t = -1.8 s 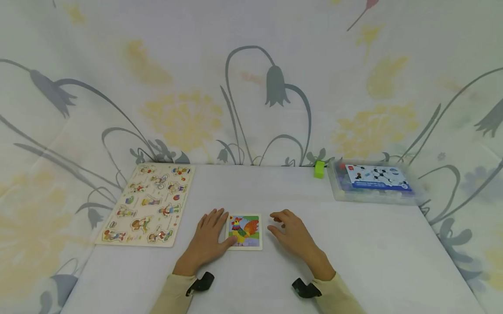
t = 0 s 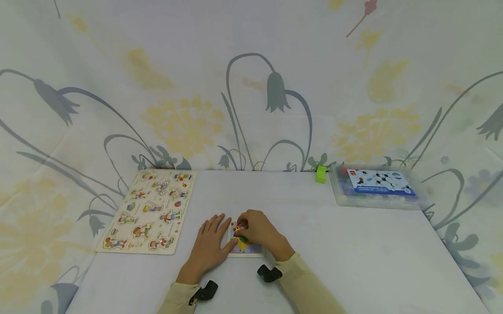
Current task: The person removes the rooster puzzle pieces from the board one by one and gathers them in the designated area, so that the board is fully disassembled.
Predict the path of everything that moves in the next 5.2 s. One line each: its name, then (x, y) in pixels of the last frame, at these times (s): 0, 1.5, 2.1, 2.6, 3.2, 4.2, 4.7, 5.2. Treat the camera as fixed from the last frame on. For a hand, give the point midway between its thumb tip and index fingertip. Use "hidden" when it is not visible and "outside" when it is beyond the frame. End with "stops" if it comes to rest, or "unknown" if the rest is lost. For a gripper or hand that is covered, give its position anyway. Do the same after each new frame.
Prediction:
rooster head puzzle piece: (238, 228) (237, 228) (237, 228) (237, 228) (237, 228) (238, 228) (267, 195) (270, 191)
right hand: (239, 228) (239, 230) (239, 231) (238, 229) (240, 226) (239, 224) (268, 193) (273, 190)

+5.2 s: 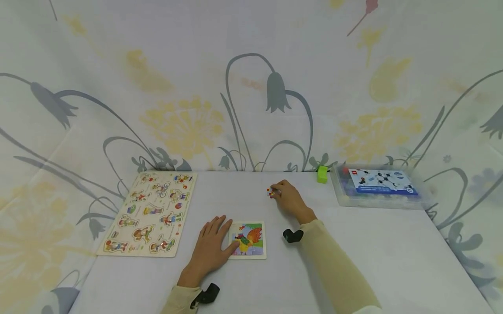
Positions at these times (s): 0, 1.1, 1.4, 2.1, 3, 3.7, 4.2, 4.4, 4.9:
blue and green puzzle piece: (247, 229) (247, 229) (247, 230) (247, 229) (246, 230) (248, 227) (282, 201) (283, 197) (283, 193)
right hand: (274, 191) (250, 230) (249, 231) (251, 231) (248, 231) (251, 227) (286, 202) (288, 197) (287, 194)

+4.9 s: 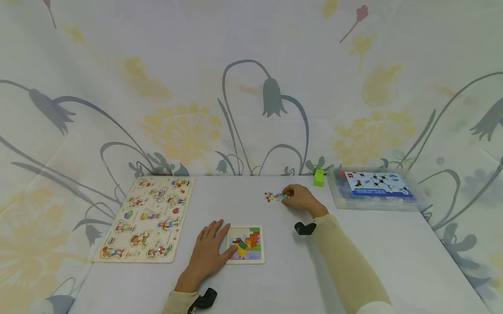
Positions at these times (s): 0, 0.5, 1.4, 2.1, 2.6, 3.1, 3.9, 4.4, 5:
right hand: (284, 197) (282, 196) (282, 206) (258, 233) stops

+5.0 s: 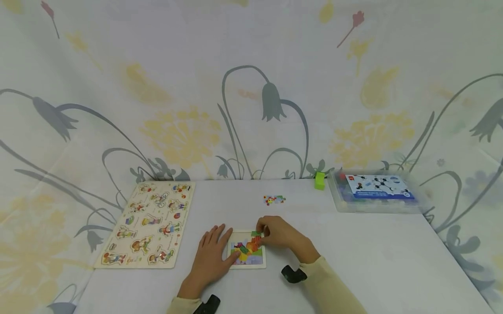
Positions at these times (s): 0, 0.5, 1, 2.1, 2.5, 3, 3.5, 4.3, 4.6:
green and orange tail puzzle piece: (256, 235) (257, 236) (286, 215) (291, 198) stops
right hand: (260, 237) (259, 236) (286, 215) (294, 197) (296, 197) (273, 219) (242, 246) stops

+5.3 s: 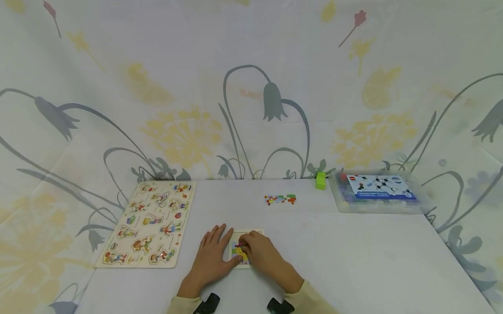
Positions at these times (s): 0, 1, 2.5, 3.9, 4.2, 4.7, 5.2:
purple and yellow chest puzzle piece: (239, 249) (264, 220) (271, 210) stops
right hand: (243, 244) (269, 217) (275, 210) (249, 243) stops

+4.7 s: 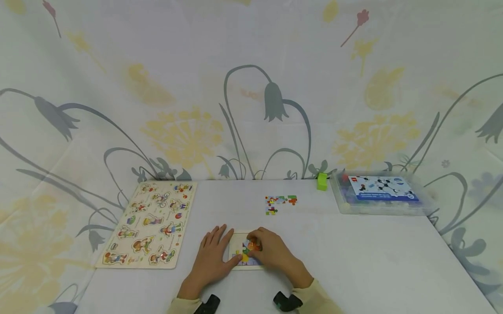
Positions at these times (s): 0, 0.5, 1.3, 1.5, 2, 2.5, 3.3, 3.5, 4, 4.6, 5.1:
multicolored rooster wing puzzle piece: (248, 249) (248, 248) (253, 242) (263, 234) (282, 216) (282, 210) stops
right hand: (250, 245) (251, 245) (257, 237) (265, 231) (283, 214) (285, 208) (285, 208) (286, 208) (287, 208) (285, 217) (269, 235)

